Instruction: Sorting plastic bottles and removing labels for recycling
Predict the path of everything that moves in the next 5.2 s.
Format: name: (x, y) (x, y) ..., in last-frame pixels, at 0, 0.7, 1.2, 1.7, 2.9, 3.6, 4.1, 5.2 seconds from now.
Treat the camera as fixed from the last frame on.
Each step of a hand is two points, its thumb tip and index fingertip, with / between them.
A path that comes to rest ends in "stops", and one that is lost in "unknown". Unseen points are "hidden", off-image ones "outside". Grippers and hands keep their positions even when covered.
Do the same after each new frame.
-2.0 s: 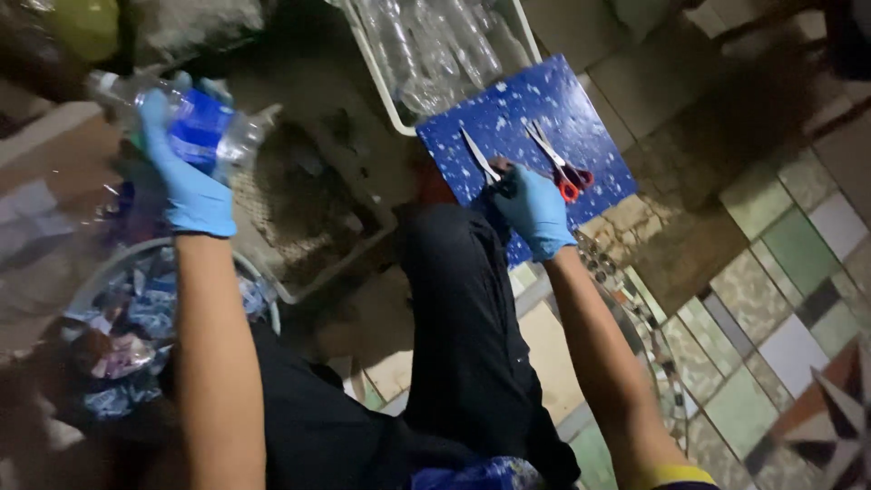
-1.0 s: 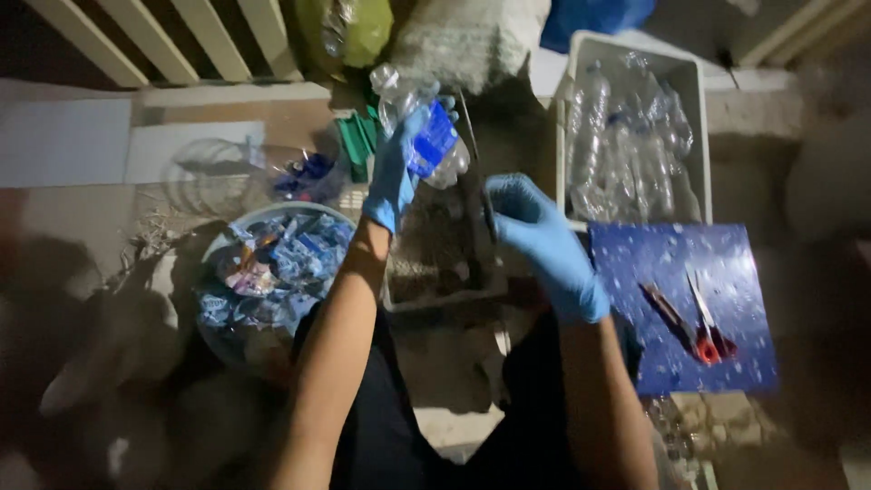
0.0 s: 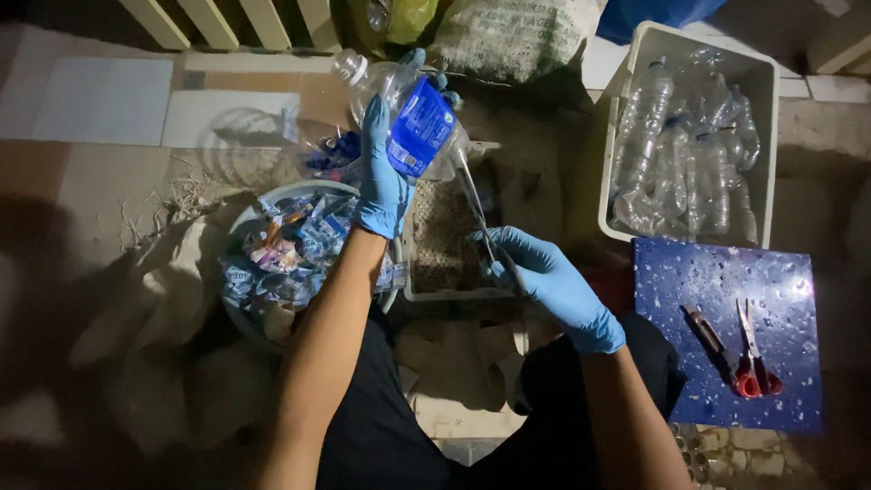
clear plastic bottle with blue label: (411, 120) (424, 125) (425, 124) (423, 129) (423, 122) (426, 127) (456, 148) (437, 125)
dark-handled scissors: (483, 227) (481, 227) (482, 228) (486, 226) (499, 226) (507, 223) (532, 220) (510, 226)
left hand: (378, 112)/(385, 88) (411, 138)/(409, 109) (412, 125)/(402, 104) (400, 128)/(400, 94) (427, 95)/(400, 98) (424, 115)/(414, 98) (458, 113)/(456, 131) (429, 136)/(436, 111)
right hand: (498, 269)/(480, 247) (491, 260)/(480, 263) (489, 269)/(491, 271) (499, 261)/(489, 261) (505, 251)/(497, 259) (521, 260)/(505, 250) (491, 225)/(517, 213) (491, 262)/(504, 264)

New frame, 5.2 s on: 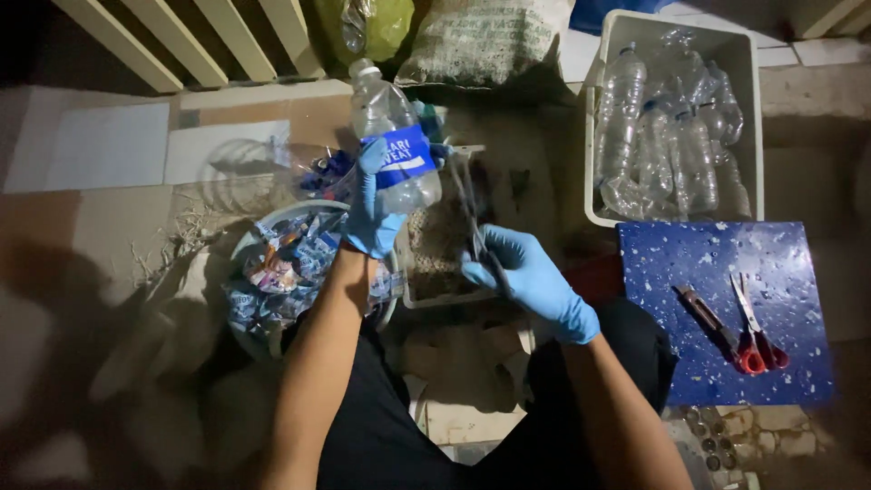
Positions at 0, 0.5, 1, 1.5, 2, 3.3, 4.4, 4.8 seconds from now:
clear plastic bottle with blue label: (395, 142) (388, 146) (400, 158) (395, 152) (397, 155) (394, 154) (413, 162) (420, 166)
dark-handled scissors: (475, 231) (464, 248) (471, 252) (463, 247) (455, 247) (450, 241) (458, 237) (459, 235)
left hand: (385, 153)/(393, 127) (348, 154)/(376, 149) (374, 181)/(382, 159) (389, 182)/(384, 162) (380, 168)/(405, 136) (379, 169)/(393, 136) (397, 175)/(443, 151) (408, 178)/(445, 148)
right hand: (460, 269)/(474, 269) (474, 281)/(474, 282) (487, 291)/(476, 278) (475, 282)/(471, 273) (450, 283)/(477, 295) (446, 288)/(473, 293) (449, 276)/(475, 285) (444, 276)/(469, 288)

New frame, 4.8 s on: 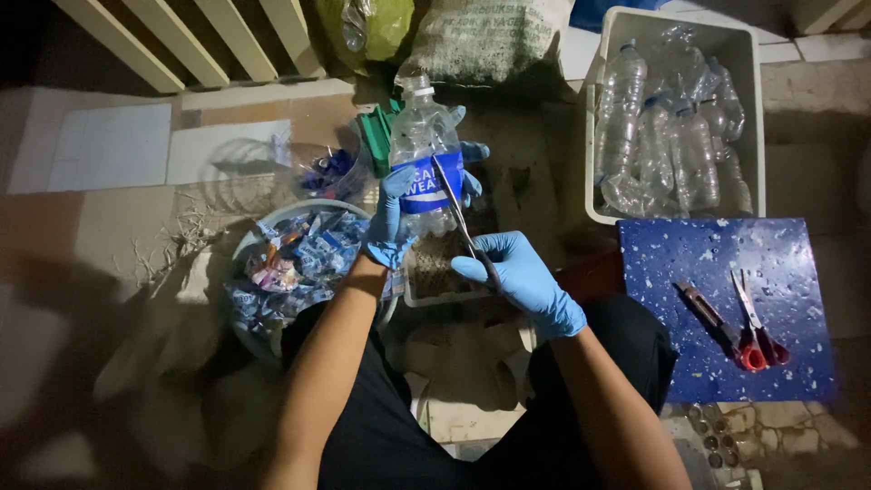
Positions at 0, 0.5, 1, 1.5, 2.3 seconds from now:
dark-handled scissors: (464, 230) (464, 229) (468, 225) (465, 226) (711, 233)
left hand: (414, 173)/(451, 144) (432, 165)/(460, 137) (416, 159)/(456, 139) (412, 167)/(449, 129) (409, 163)/(446, 98)
right hand: (449, 270)/(474, 282) (452, 267)/(477, 279) (452, 258)/(477, 273) (451, 260)/(478, 275) (696, 237)/(707, 231)

